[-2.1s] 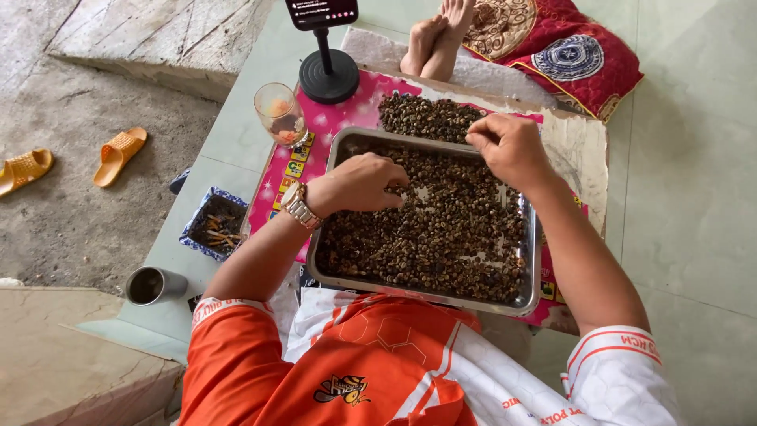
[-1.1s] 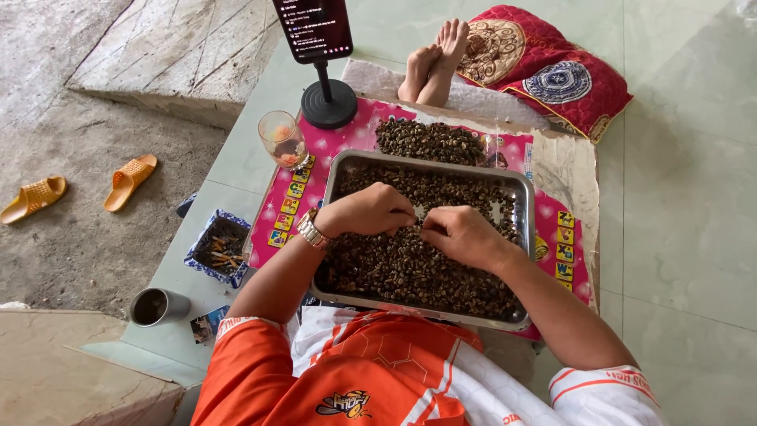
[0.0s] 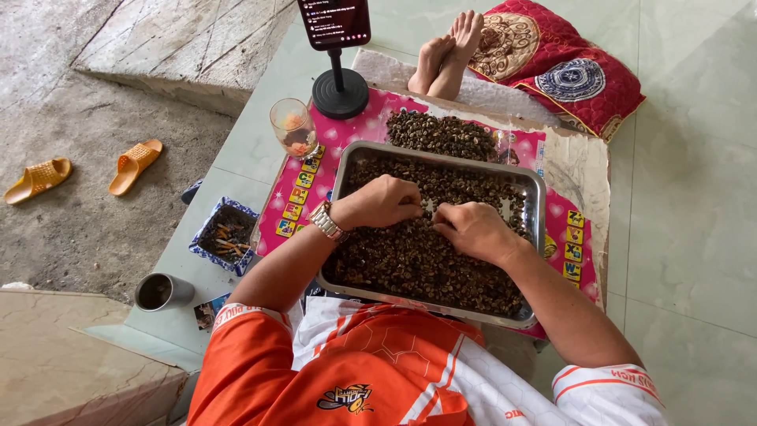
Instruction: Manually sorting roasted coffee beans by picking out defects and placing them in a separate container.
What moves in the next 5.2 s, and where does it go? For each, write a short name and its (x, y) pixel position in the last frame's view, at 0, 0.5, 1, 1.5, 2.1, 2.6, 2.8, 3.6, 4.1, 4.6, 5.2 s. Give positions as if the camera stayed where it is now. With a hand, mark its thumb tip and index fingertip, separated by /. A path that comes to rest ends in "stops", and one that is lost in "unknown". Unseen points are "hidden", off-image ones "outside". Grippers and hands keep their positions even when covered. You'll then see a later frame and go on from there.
small bunch of dark roasted coffee beans: (420, 208) (419, 212) (417, 211) (424, 212) (418, 211) (415, 218) (417, 232) (416, 112) hidden hidden hidden
small bunch of dark roasted coffee beans: (438, 221) (460, 203) (438, 228) (455, 201) (446, 217) (447, 216) (441, 233) (494, 128) hidden hidden hidden
left hand: (419, 205)/(416, 206) (425, 214)/(422, 209) (416, 214)/(414, 215) (429, 220)/(427, 214) (423, 215)/(424, 219) (424, 234)/(426, 228) (418, 246)/(416, 236) (410, 79)/(413, 104) (441, 157)/(440, 154) (410, 257)/(418, 237) (415, 234)/(414, 239)
right hand: (438, 226)/(443, 223) (460, 197)/(460, 201) (439, 232)/(444, 230) (456, 199)/(453, 206) (435, 221)/(440, 224) (438, 224)/(438, 219) (432, 246)/(437, 231) (507, 99)/(498, 123) (468, 172)/(471, 157) (434, 268)/(442, 240) (440, 233)/(444, 234)

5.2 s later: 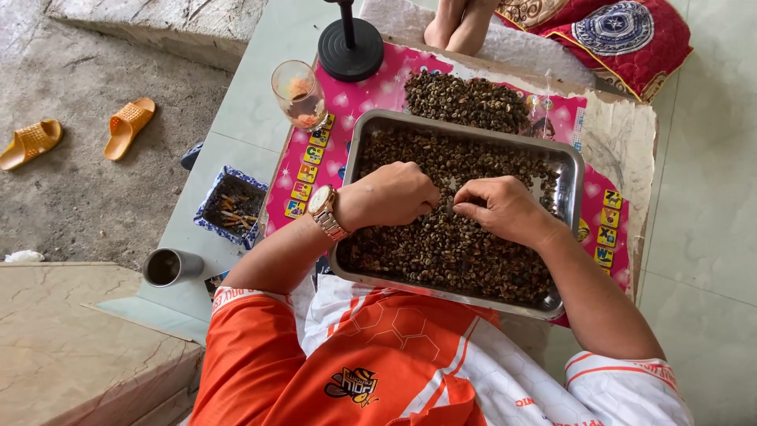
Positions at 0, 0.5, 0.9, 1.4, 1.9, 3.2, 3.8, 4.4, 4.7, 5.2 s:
left hand: (427, 207)/(426, 211) (454, 83)/(445, 81) (416, 162)/(417, 147) (412, 223)/(418, 184) (411, 251)/(417, 228) (417, 214)/(424, 197) (428, 209)/(428, 219) (420, 227)/(415, 229) (425, 215)/(425, 217) (424, 206)/(431, 204)
right hand: (454, 206)/(458, 207) (460, 205)/(456, 200) (496, 115)/(497, 117) (466, 225)/(469, 186) (459, 236)/(459, 235) (453, 237)/(458, 207) (455, 231)/(458, 221) (453, 233)/(459, 228) (448, 252)/(454, 227) (454, 230)/(461, 227)

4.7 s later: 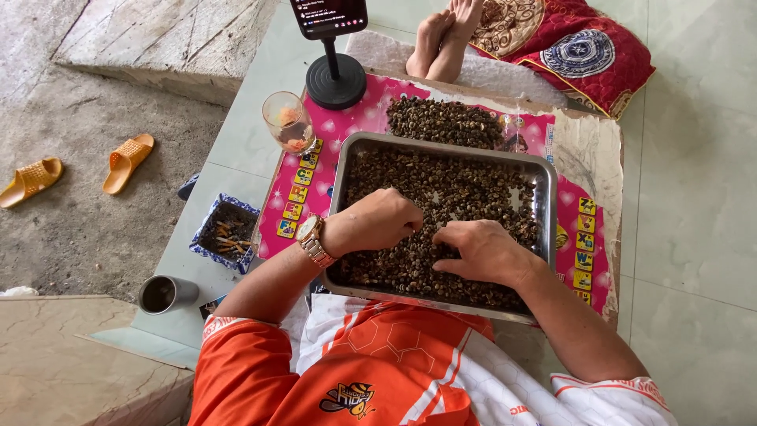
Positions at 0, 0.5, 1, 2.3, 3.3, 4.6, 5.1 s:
left hand: (409, 231)/(410, 233) (408, 222)/(414, 220) (425, 100)/(435, 96) (401, 242)/(395, 242) (408, 261)/(408, 241) (408, 233)/(394, 235) (407, 234)/(397, 237)
right hand: (434, 266)/(439, 242) (439, 245)/(446, 241) (444, 239)/(444, 235) (442, 261)/(446, 244) (427, 262)/(438, 237) (437, 243)/(444, 238) (440, 235)/(444, 232)

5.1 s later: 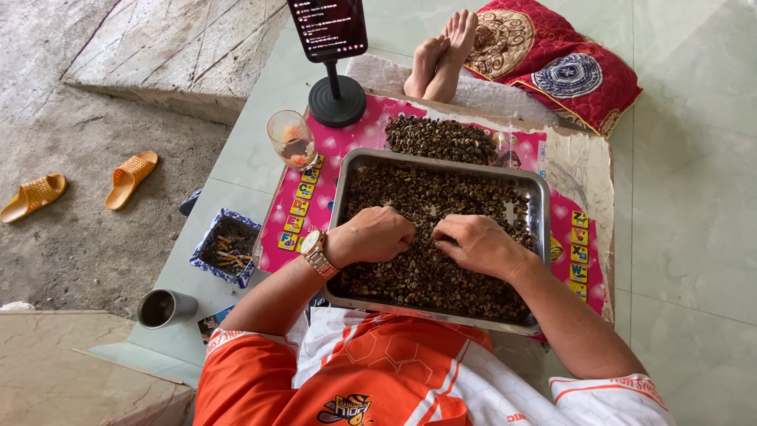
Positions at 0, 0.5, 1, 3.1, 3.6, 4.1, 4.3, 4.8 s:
left hand: (406, 242)/(395, 245) (405, 242)/(393, 243) (404, 242)/(392, 243) (404, 248)/(398, 252) (404, 249)/(399, 252) (407, 263)/(410, 248) (409, 249)/(402, 248) (407, 268)/(404, 251)
right hand: (437, 243)/(441, 240) (440, 241)/(440, 240) (439, 241)/(440, 241) (436, 252)/(440, 247) (435, 252)/(439, 246) (434, 247)/(440, 242) (426, 260)/(437, 243) (432, 254)/(439, 249)

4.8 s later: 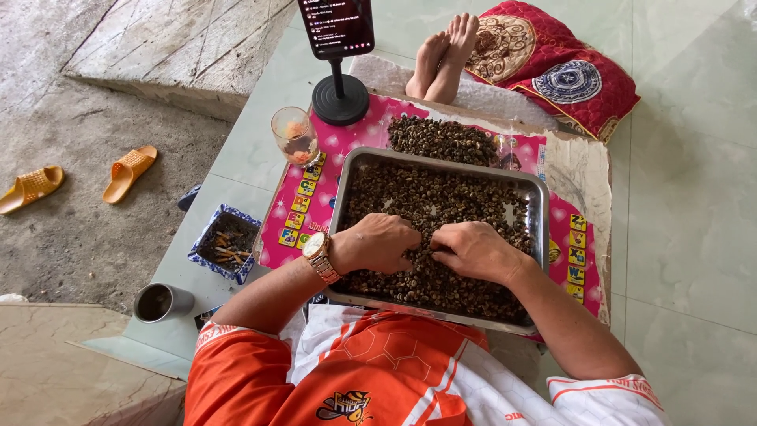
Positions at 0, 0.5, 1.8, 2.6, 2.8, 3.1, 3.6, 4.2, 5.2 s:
left hand: (408, 268)/(406, 251) (406, 238)/(404, 240) (407, 271)/(406, 261) (416, 112)/(422, 109) (421, 148)/(426, 141) (393, 234)/(398, 224) (400, 272)/(404, 256) (399, 258)/(395, 244) (398, 225)/(400, 217)
right hand: (433, 255)/(441, 250) (433, 257)/(440, 251) (436, 251)/(442, 247) (448, 125)/(450, 124) (443, 144)/(448, 138) (462, 218)/(462, 217) (456, 262)/(465, 247) (425, 270)/(431, 258) (463, 226)/(456, 229)

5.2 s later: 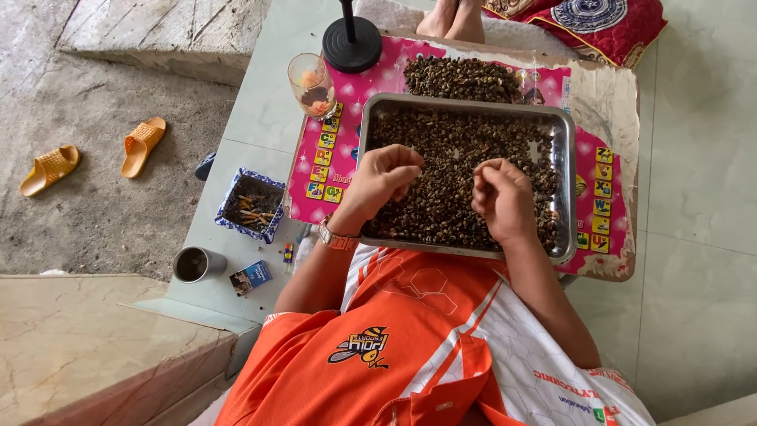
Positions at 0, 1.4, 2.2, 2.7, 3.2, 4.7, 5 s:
left hand: (420, 174)/(420, 167) (435, 68)/(431, 90) (374, 221)/(378, 199) (386, 231)/(384, 202) (391, 234)/(389, 199) (403, 253)/(400, 214) (401, 254)/(398, 215)
right hand: (483, 171)/(476, 175) (533, 45)/(508, 75) (489, 284)/(485, 270) (497, 290)/(491, 283) (510, 294)/(499, 279) (430, 281)/(425, 274) (413, 276)/(409, 270)

